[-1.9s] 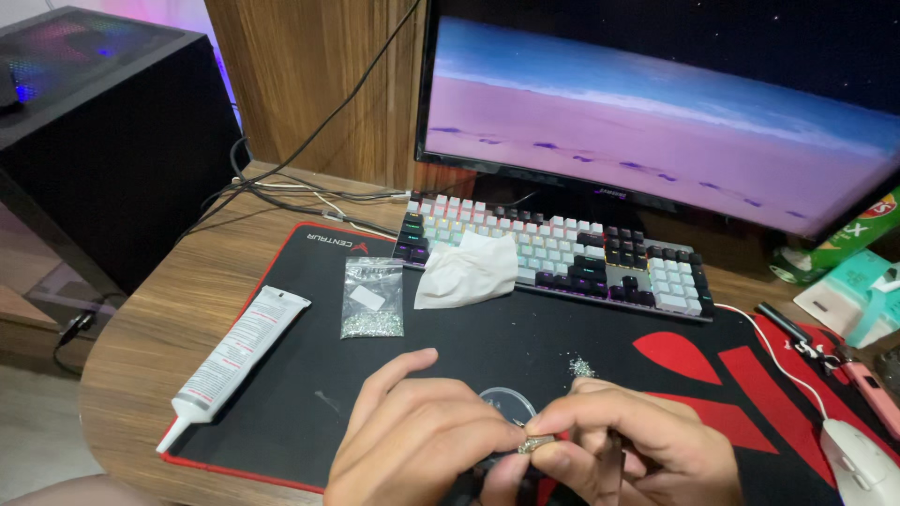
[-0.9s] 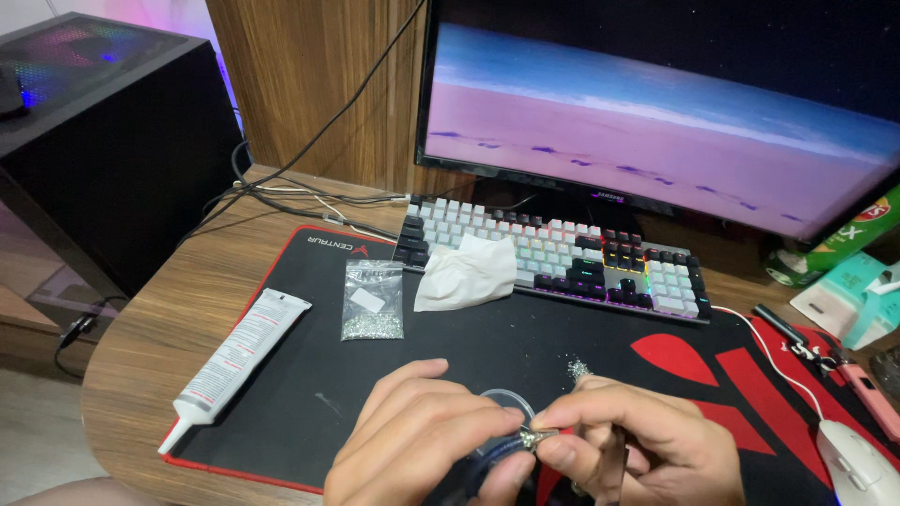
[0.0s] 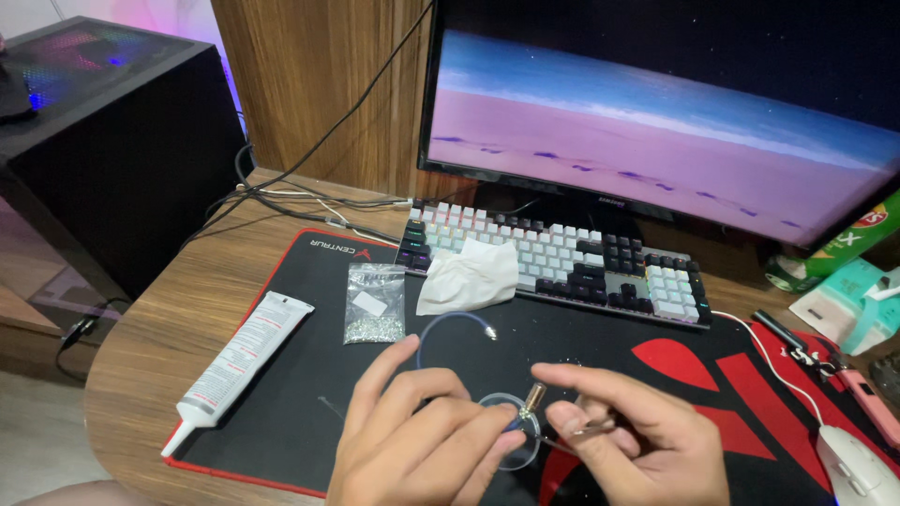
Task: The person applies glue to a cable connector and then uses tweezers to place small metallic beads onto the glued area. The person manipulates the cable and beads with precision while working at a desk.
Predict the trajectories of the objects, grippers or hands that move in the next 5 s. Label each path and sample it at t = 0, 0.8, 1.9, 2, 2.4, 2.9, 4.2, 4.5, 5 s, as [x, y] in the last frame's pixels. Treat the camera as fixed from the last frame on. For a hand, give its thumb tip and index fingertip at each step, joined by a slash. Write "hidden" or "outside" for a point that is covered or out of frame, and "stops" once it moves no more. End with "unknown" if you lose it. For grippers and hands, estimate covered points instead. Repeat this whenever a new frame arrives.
blue cable with metal connectors: [420, 351] [435, 352] [459, 346] [450, 349] [442, 349] [448, 350] [434, 359] stops
metal tweezers: [593, 426] [717, 412] [658, 396] [655, 396] [653, 393] [651, 397] [646, 397] stops
left hand: [516, 418]/[507, 413] [525, 400]/[509, 406] [535, 401]/[527, 401] [529, 395]/[515, 394] [512, 390]/[508, 396] [513, 392]/[504, 402] [506, 403]/[503, 361] stops
right hand: [552, 411]/[543, 373] [710, 414]/[688, 422] [632, 404]/[622, 394] [633, 404]/[623, 394] [636, 402]/[623, 405] [633, 400]/[625, 403] [629, 401]/[621, 408] [631, 401]/[625, 409] [624, 402]/[619, 403]

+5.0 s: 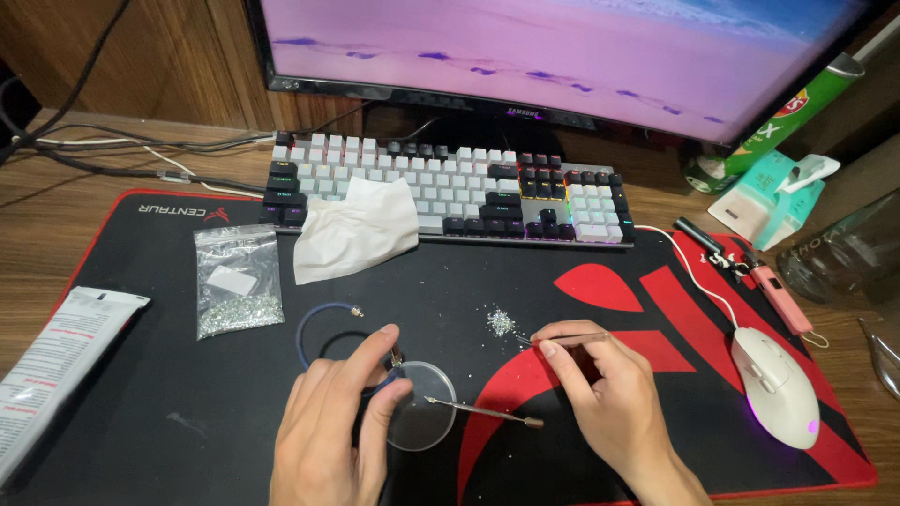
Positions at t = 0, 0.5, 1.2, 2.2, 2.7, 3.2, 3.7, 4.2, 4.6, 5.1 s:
blue cable with metal connectors: [302, 354] [303, 353] [304, 349] [308, 353] [294, 352] [347, 400] stops
metal tweezers: [568, 337] [572, 336] [567, 336] [572, 354] [482, 400] [470, 415] [466, 419] stops
left hand: [401, 384]/[393, 330] [401, 383]/[393, 330] [400, 377]/[394, 328] [403, 381]/[390, 329] [381, 388]/[375, 327] [391, 387]/[371, 330] stops
right hand: [548, 347]/[543, 347] [555, 343]/[547, 349] [548, 344]/[540, 347] [557, 350]/[545, 366] [453, 384]/[439, 382] [438, 399]/[424, 389] [431, 402]/[420, 394] [427, 396]/[417, 385] stops

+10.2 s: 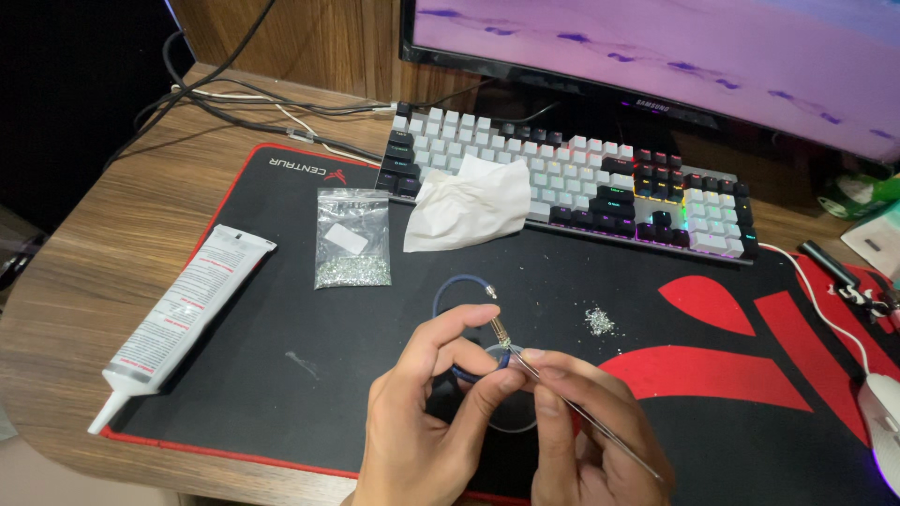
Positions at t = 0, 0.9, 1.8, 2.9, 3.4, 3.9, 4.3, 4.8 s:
metal tweezers: [586, 415] [587, 416] [589, 419] [590, 420] [582, 417] [583, 418] [583, 415] [606, 419]
right hand: [549, 382]/[538, 371] [550, 380]/[541, 373] [548, 383]/[537, 376] [551, 382]/[539, 373] [550, 383]/[529, 372] [545, 385]/[539, 370] [550, 379]/[530, 368] [569, 390]/[546, 379]

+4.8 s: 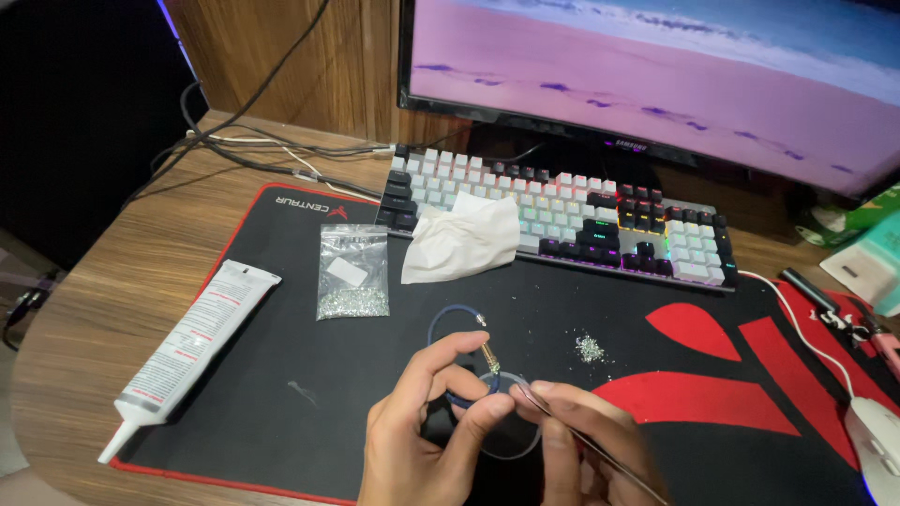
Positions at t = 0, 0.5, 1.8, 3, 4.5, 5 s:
metal tweezers: [591, 444] [721, 426] [661, 363] stops
left hand: [504, 395]/[485, 341] [491, 390]/[468, 330] stops
right hand: [556, 417]/[533, 406] [677, 398]/[673, 389] [634, 367]/[629, 370] stops

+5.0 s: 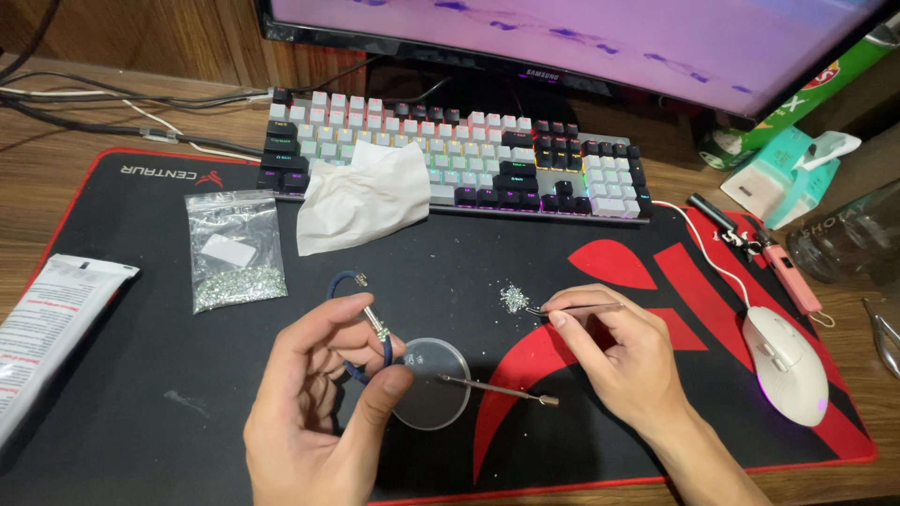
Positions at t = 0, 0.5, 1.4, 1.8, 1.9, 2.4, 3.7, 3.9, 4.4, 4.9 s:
blue cable with metal connectors: [354, 372] [359, 380] [328, 375] [327, 375] [326, 374] [328, 374] [334, 370] [341, 368] [356, 350] [275, 330]
metal tweezers: [581, 309] [556, 379] [473, 360] [468, 362] [467, 363] [472, 363] [589, 372] [663, 375] hidden hidden
left hand: [405, 361]/[364, 299] [406, 373]/[370, 303] [375, 359]/[330, 293] [371, 359]/[329, 293] [371, 359]/[329, 293] [371, 359]/[329, 292] [379, 356]/[334, 293] [382, 351]/[338, 289] [390, 340]/[339, 283] [373, 377]/[361, 320]
right hand: [557, 317]/[552, 318] [513, 368]/[502, 375] [444, 365]/[438, 369] [440, 368]/[436, 373] [439, 368]/[436, 372] [447, 366]/[438, 368] [558, 379]/[555, 362] [629, 379]/[635, 362] [670, 383]/[674, 369] [295, 375]/[287, 344]

